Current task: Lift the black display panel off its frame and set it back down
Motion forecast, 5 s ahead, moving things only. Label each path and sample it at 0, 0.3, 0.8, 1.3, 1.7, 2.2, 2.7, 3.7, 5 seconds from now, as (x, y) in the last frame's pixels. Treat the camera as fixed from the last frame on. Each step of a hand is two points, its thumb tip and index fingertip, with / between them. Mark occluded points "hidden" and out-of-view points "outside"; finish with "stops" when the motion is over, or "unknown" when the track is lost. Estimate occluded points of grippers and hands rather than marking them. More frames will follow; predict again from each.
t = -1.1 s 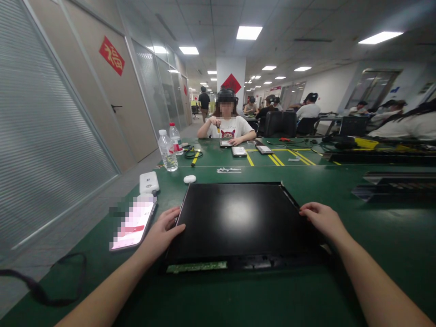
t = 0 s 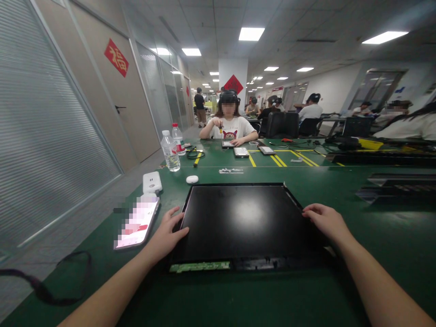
left hand: (188, 228)/(189, 216) (188, 228)/(189, 216) (188, 228)/(189, 216) (188, 228)/(189, 216) (188, 228)/(188, 216) (191, 244)/(199, 225) (186, 257)/(197, 238) (180, 260)/(194, 246) (183, 256)/(196, 246)
right hand: (306, 211)/(303, 214) (306, 212)/(304, 214) (306, 212)/(303, 214) (306, 212)/(304, 214) (306, 212)/(304, 214) (306, 210)/(302, 212) (298, 214)/(292, 210) stops

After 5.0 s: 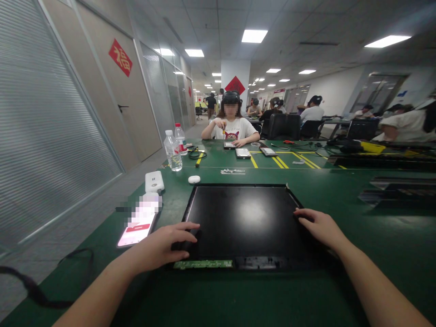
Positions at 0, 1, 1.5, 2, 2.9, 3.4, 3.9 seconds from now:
left hand: (185, 254)/(198, 245) (183, 227)/(189, 218) (183, 226)/(190, 221) (182, 228)/(192, 223) (184, 222)/(188, 219) (185, 216)/(186, 207) (189, 217)/(180, 204)
right hand: (300, 218)/(293, 214) (307, 218)/(301, 213) stops

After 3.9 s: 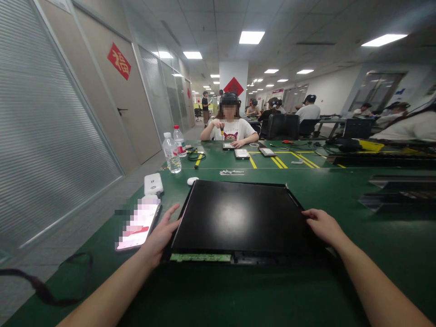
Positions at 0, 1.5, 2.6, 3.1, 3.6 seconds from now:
black display panel: (243, 215) (242, 214) (253, 206) (296, 199) (335, 191)
left hand: (188, 219)/(179, 207) (186, 218)/(189, 205) (177, 209)/(183, 200) (187, 222)/(191, 213) (180, 228)/(194, 217)
right hand: (310, 220)/(300, 215) (306, 217)/(301, 213) (320, 202)/(307, 210) unknown

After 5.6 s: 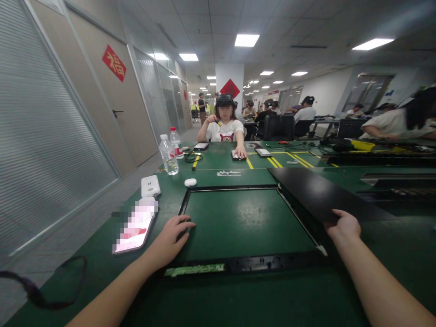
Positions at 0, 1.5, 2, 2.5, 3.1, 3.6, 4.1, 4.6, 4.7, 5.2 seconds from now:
black display panel: (320, 193) hidden (312, 184) (283, 189) (255, 200) (237, 203) (229, 205) (229, 207) (228, 207) (232, 210)
left hand: (188, 232)/(197, 227) (189, 232)/(196, 225) (186, 225)/(192, 215) (175, 210)/(172, 201) (174, 217)/(181, 204) (162, 211)/(169, 197) (160, 212)/(166, 197) (160, 219)/(164, 202) (160, 221)/(165, 203) (172, 220)/(173, 205)

